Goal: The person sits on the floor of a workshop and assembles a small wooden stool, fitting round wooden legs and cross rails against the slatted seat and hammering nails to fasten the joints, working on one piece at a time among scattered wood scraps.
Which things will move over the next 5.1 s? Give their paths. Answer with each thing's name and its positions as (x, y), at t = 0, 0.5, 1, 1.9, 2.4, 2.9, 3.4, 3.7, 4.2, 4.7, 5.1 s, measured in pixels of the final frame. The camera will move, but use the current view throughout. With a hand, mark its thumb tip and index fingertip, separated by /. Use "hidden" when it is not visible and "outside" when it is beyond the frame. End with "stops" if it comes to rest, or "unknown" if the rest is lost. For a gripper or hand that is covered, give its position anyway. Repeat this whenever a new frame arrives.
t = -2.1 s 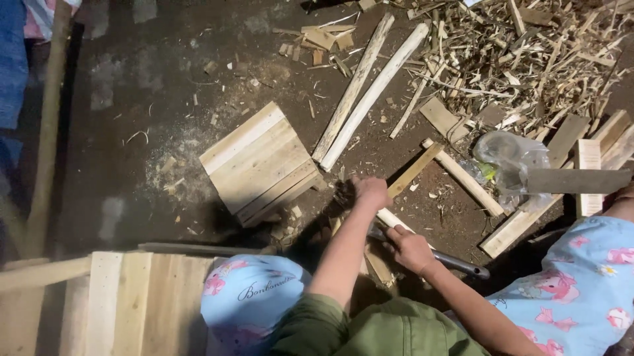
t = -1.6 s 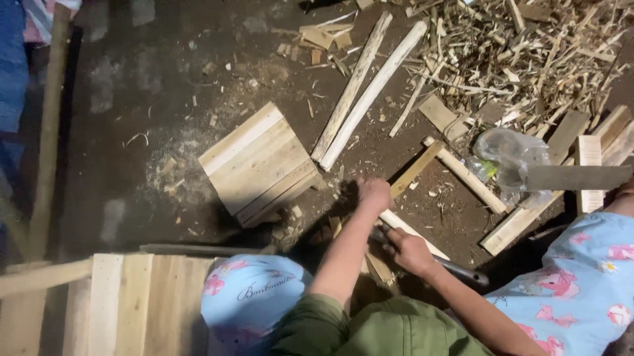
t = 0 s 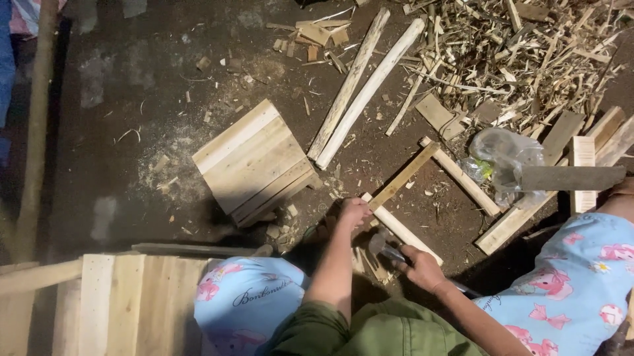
claw hammer: (408, 261) (411, 245) (439, 226) (441, 235) (441, 235) (437, 226) (443, 220) (416, 211) (391, 216) (396, 216) (406, 215)
right hand: (397, 267)/(402, 260) (402, 249)/(409, 246) (434, 232)/(444, 228) (395, 243)/(394, 219) (394, 244)/(393, 221) (430, 235)/(445, 228) (441, 227)/(447, 223) (409, 212)/(414, 214) (389, 218)/(395, 221) (392, 217)/(396, 223) (399, 216)/(401, 220)

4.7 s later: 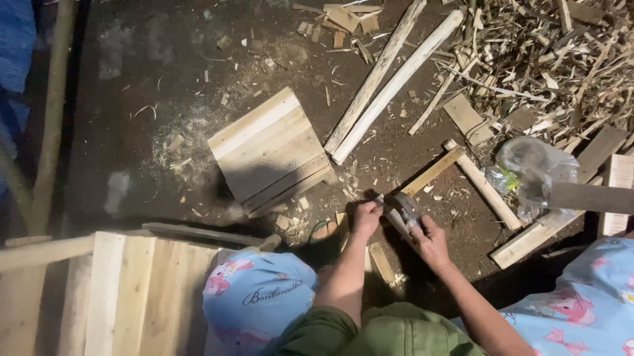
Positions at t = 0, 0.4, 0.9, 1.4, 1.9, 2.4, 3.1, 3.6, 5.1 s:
claw hammer: (413, 222) (424, 223) (422, 225) (444, 225) (459, 229) (434, 233) (411, 226) stops
left hand: (380, 210)/(381, 211) (381, 211)/(384, 210) (381, 211)/(383, 210) (388, 220)/(379, 207) (391, 213)/(380, 204) (383, 210)/(386, 211) (375, 210)/(380, 210) (378, 210)/(383, 212) (387, 220)/(382, 206)
right hand: (409, 223)/(412, 229) (416, 223)/(417, 227) (419, 227)/(422, 233) (435, 233)/(447, 231) (453, 238)/(465, 239) (427, 237)/(438, 238) (409, 227)/(412, 234) (406, 226)/(409, 234) (405, 230)/(410, 233)

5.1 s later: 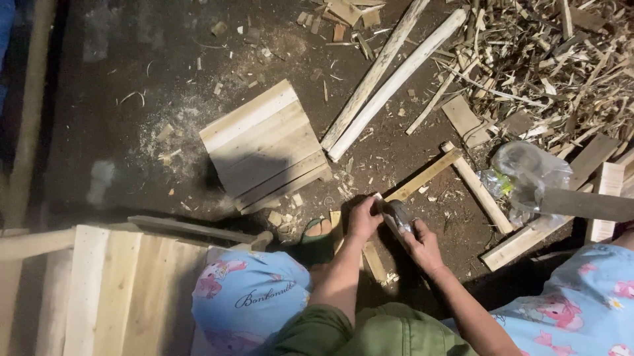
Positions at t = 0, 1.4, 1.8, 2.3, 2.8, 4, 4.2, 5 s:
claw hammer: (406, 227) (451, 243) (451, 243) (451, 243) (451, 243) (447, 229) (424, 225) (406, 226)
right hand: (402, 229)/(406, 232) (400, 252)/(410, 230) (402, 252)/(408, 233) (403, 251)/(408, 232) (402, 250)/(404, 227) (443, 244)/(450, 241) (418, 233)/(423, 233) (402, 234)/(411, 239)

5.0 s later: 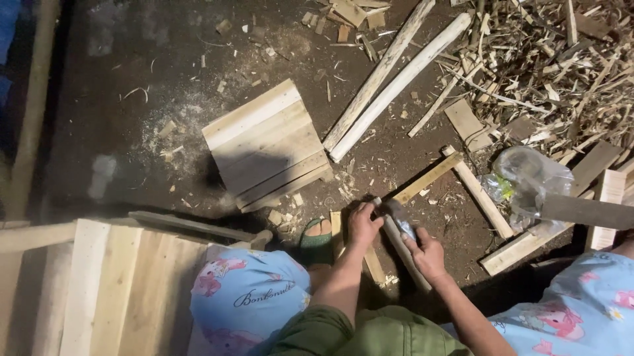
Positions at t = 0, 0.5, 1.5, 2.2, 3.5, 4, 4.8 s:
claw hammer: (407, 228) (405, 226) (412, 231) (412, 232) (438, 241) stops
wooden frame of two round legs and a cross rail: (421, 183) (423, 183) (422, 181) (423, 181) (426, 180) (422, 180) (375, 198)
left hand: (383, 221)/(375, 213) (383, 222)/(374, 215) (374, 210)/(375, 207) (374, 208)/(378, 213) (393, 212)/(382, 200) (389, 205)/(386, 192) (305, 185)/(314, 184)
right hand: (403, 236)/(412, 242) (403, 234)/(409, 239) (409, 240)/(415, 248) (409, 240)/(412, 244) (413, 257)/(419, 242) (494, 220)/(494, 216) (471, 227)/(480, 209)

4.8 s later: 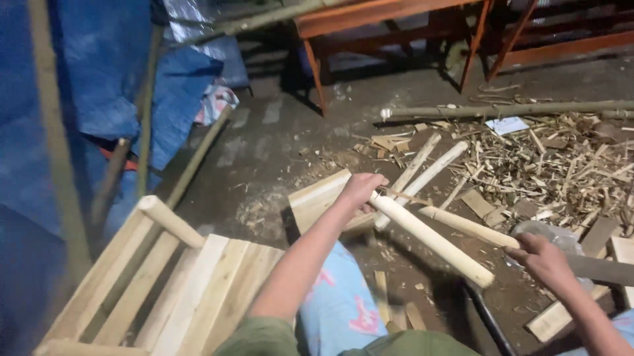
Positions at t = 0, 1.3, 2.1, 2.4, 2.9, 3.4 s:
wooden frame of two round legs and a cross rail: (426, 214) (396, 244) (361, 213) (344, 210) stops
left hand: (382, 183)/(386, 188) (324, 206)/(339, 214) (300, 200)/(316, 191) (287, 207)/(295, 196) (301, 193)/(306, 197) (314, 193)/(315, 198)
right hand: (509, 250)/(514, 239) (487, 211)/(475, 214) (428, 184)/(420, 181) (384, 182)/(383, 176) (409, 190)/(404, 183) (479, 247)/(479, 239)

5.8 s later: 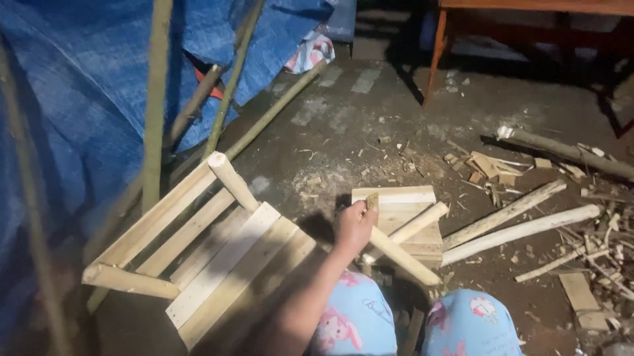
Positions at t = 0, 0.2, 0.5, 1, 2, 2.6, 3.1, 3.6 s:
claw hammer: hidden hidden (544, 243) (460, 210) (451, 211) (429, 223) (539, 309) hidden
left hand: (374, 209)/(371, 218) (376, 210)/(371, 218) (371, 210)/(369, 218) (374, 213)/(372, 222) (374, 214)/(372, 220) (373, 217)/(371, 222) (368, 216)/(368, 218) (362, 214)/(363, 224)

